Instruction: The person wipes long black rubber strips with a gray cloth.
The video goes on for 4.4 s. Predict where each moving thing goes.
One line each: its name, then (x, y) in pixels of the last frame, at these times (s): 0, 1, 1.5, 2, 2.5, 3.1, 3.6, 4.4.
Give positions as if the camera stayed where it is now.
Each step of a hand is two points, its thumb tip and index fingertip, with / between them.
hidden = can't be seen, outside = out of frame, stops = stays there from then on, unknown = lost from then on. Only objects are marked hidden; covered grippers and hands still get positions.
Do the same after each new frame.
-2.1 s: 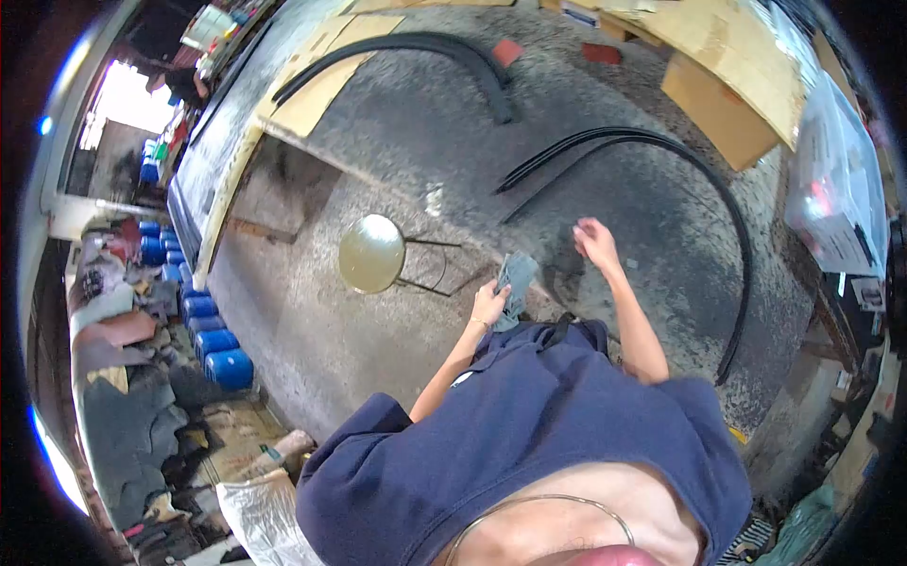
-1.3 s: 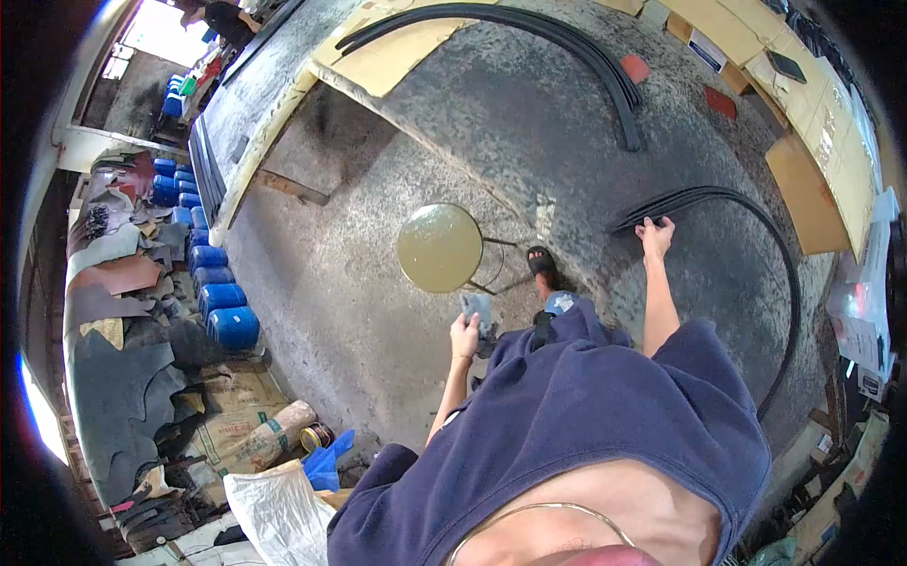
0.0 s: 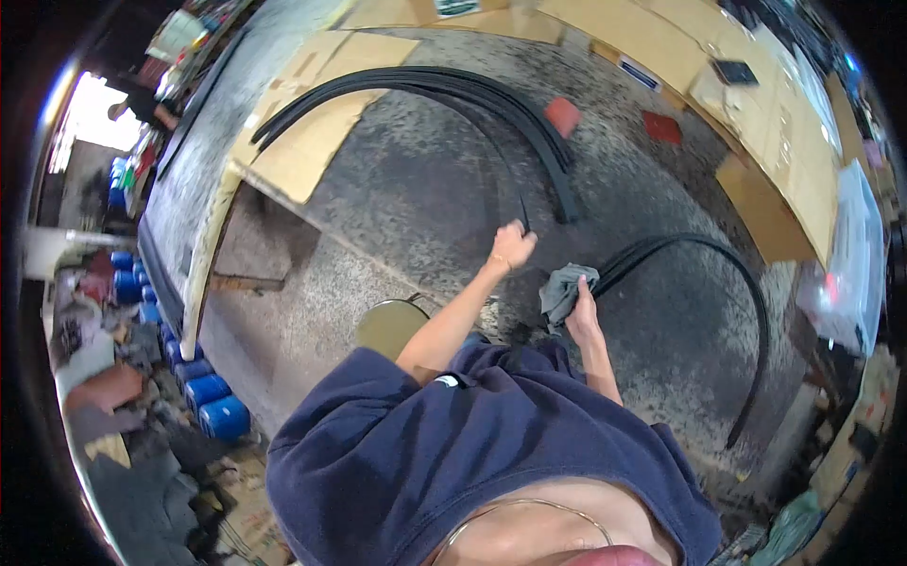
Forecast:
gray cloth: (564, 290) (423, 384) (438, 319) (432, 207) (384, 236) (365, 323) (476, 420) (742, 467)
long black rubber strip: (439, 99) (337, 271) (421, 277) (424, 293) (404, 338) (403, 432) (403, 523) (543, 556)
left hand: (530, 237)/(521, 239) (437, 463)/(428, 454) (429, 447)/(431, 442) (404, 438)/(398, 422) (397, 396)/(401, 395) (406, 453)/(415, 455) (411, 520)/(422, 520) (547, 560)/(541, 556)
right hand: (582, 275)/(559, 275) (423, 367)/(411, 375) (437, 303)/(425, 310) (431, 190)/(415, 199) (394, 213)/(379, 222) (360, 298)/(344, 306) (495, 425)/(463, 407) (758, 476)/(748, 471)

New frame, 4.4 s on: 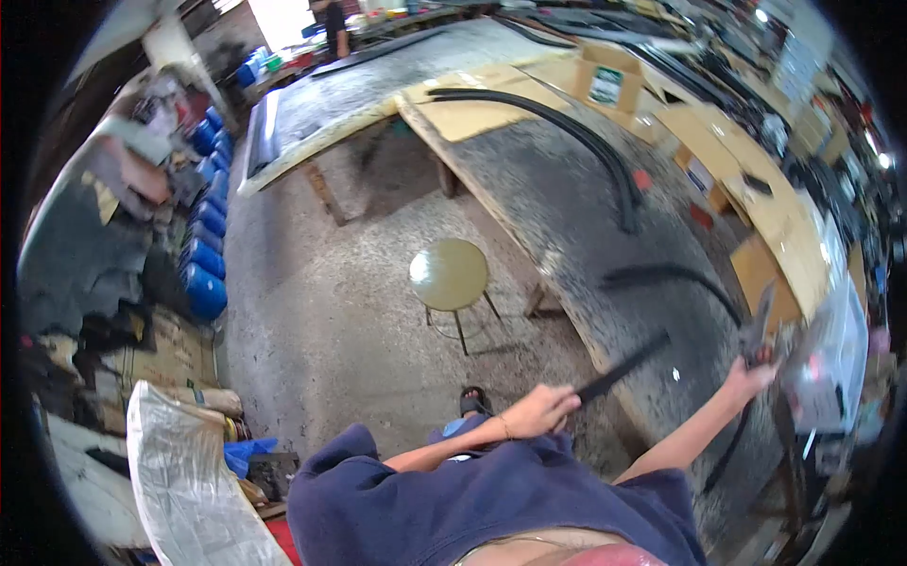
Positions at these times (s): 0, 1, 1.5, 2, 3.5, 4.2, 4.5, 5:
gray cloth: (757, 334) (776, 374) (720, 425) (710, 447) (657, 422) (602, 450) (613, 480) (620, 501)
long black rubber strip: (574, 399) (669, 439) (695, 470) (707, 486) (650, 454) (649, 420) (624, 321) (549, 146)
left hand: (581, 398)/(567, 408) (670, 444)/(658, 455) (695, 419)/(691, 407) (808, 383)/(789, 396) (679, 350)/(678, 355) (727, 253)/(718, 266) unknown
right hand: (773, 346)/(763, 338) (790, 381)/(787, 374) (732, 427)/(706, 429) (722, 446)/(700, 427) (675, 410)/(644, 418) (608, 458)/(594, 439) unknown

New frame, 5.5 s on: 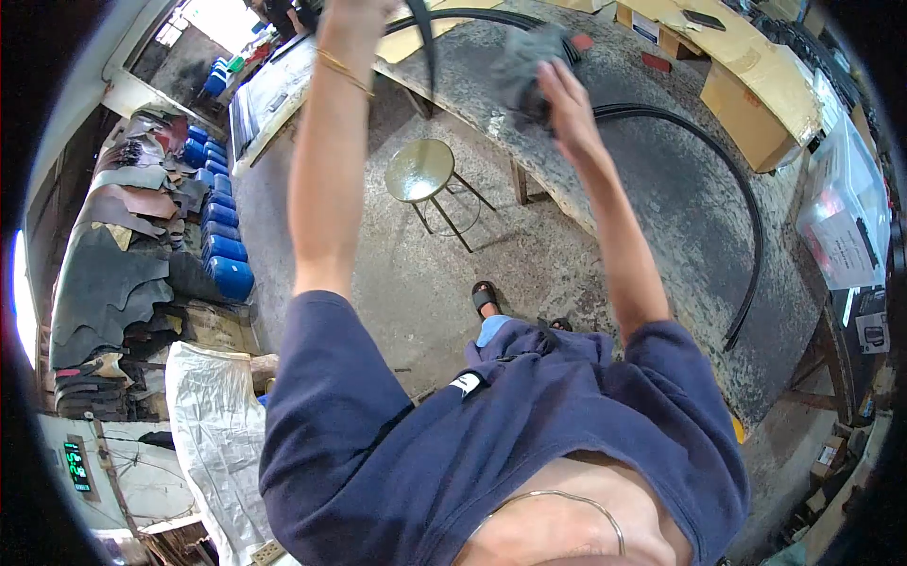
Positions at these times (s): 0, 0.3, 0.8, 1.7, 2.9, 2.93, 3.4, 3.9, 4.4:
gray cloth: (527, 68) (458, 179) (580, 288) (453, 73) (663, 321) (675, 316) (719, 256) (736, 202) (619, 192)
long black rubber strip: (422, 28) (475, 121) (432, 134) (473, 40) (582, 209) (589, 205) (698, 170) (720, 186) (720, 186)
left hand: outside outside outside/(281, 2) outside (500, 95)/(501, 105) (508, 98)/(510, 109) (592, 129)/(605, 140) (625, 152)/(614, 140) (615, 153)/(601, 147)
right hand: (544, 68)/(545, 62) (479, 124)/(481, 166) (563, 300)/(580, 299) (441, 91)/(456, 80) (669, 271)/(665, 291) (678, 269)/(674, 290) (728, 216)/(724, 233) (727, 198)/(741, 206) (746, 289)/(762, 294)

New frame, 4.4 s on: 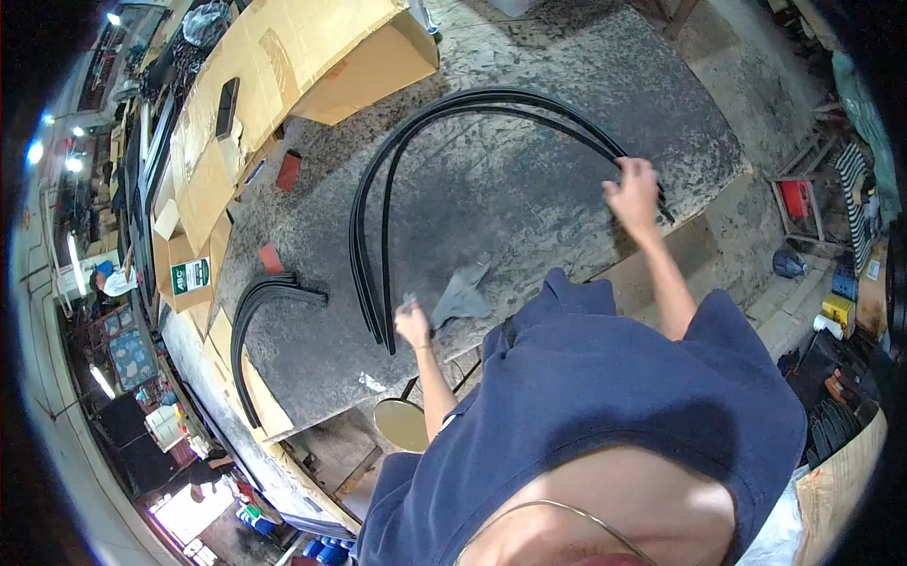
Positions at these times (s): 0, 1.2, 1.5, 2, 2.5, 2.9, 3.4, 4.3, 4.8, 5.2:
gray cloth: (459, 296) (433, 326) (438, 327) (437, 326) (437, 326) (440, 325) (440, 325) (438, 323) (438, 325) (424, 342)
left hand: (414, 298)/(405, 306) (444, 341)/(436, 343) (458, 331)/(451, 331) (458, 332)/(449, 331) (461, 326)/(453, 326) (464, 323)/(456, 323) (463, 325)/(457, 324) (462, 325)/(455, 324) (454, 337)/(450, 337) (441, 359)/(437, 359)
right hand: (612, 184)/(624, 160) (652, 191)/(655, 177) (654, 189)/(662, 182) (656, 195)/(662, 178) (654, 196)/(662, 187) (660, 176)/(662, 173) (653, 169)/(654, 170) (668, 205)/(669, 192) (582, 152)/(600, 126) (521, 149)/(525, 119)

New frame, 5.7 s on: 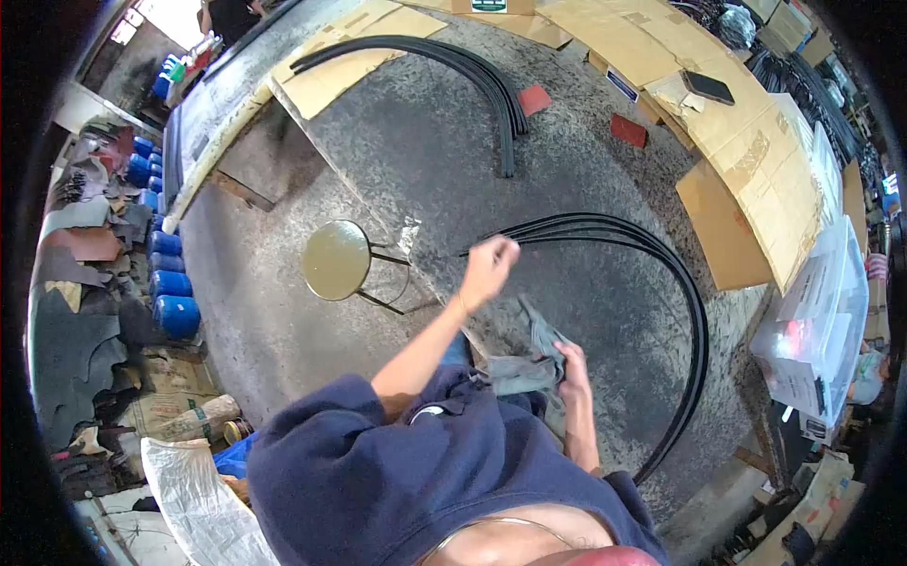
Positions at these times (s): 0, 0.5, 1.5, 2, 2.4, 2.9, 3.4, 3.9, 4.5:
gray cloth: (530, 361) (548, 409) (404, 264) (346, 301) (319, 294) (288, 306) (295, 243) (234, 259) (241, 264)
long black rubber strip: hidden (467, 76) (344, 126) (307, 135) (278, 180) (271, 224) (273, 278) (230, 309) (240, 347)
left hand: (515, 249)/(513, 252) (504, 174)/(499, 167) (396, 287)/(389, 283) (348, 298)/(351, 297) (292, 338)/(283, 321) (267, 365)/(263, 349) (246, 362)/(256, 365) (230, 372)/(240, 382) (242, 380)/(251, 394)
right hand: (559, 343)/(550, 340) (568, 405)/(564, 402) (408, 250)/(397, 260) (347, 272)/(333, 290) (323, 268)/(315, 284) (297, 262)/(298, 278) (293, 218)/(295, 238) (228, 216)/(237, 227) (230, 225)/(242, 238)

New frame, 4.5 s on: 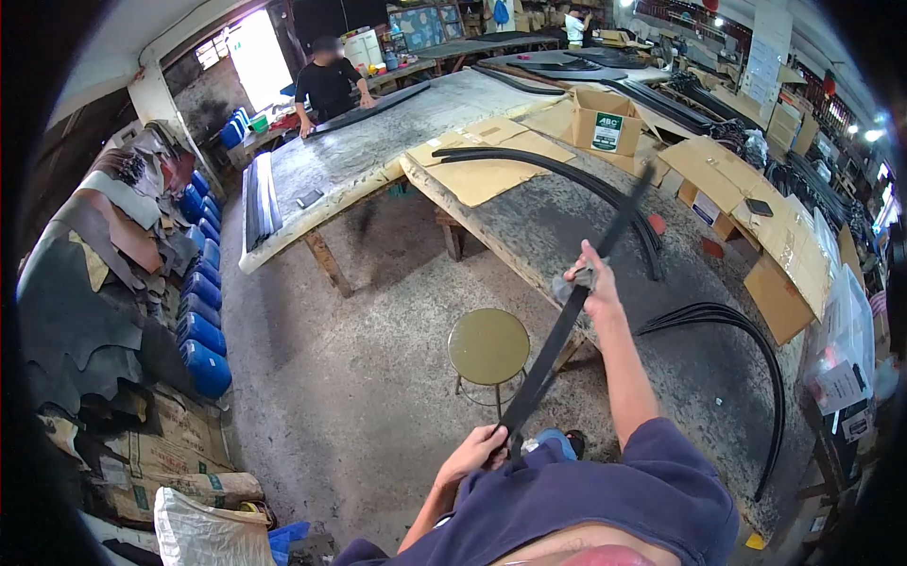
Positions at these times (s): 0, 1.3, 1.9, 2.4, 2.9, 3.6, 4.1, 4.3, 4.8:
gray cloth: (571, 284) (660, 278) (705, 217) (648, 286) (609, 349) (643, 418) (634, 419) (600, 269) (519, 313)
long black rubber strip: (539, 375) (641, 343) (649, 334) (651, 306) (578, 232) (523, 206) (487, 176) (594, 156) (500, 190)
left hand: (504, 426)/(505, 445) (649, 317)/(647, 327) (664, 327)/(662, 334) (661, 230)/(656, 238) (551, 112)/(560, 129) outside unknown
right hand: (588, 241)/(586, 259) (674, 236)/(663, 256) (746, 211)/(741, 209) (661, 263)/(627, 272) (599, 348)/(599, 358) (633, 418)/(635, 417) (629, 394)/(625, 406) (614, 252)/(599, 249) (502, 291)/(500, 299)

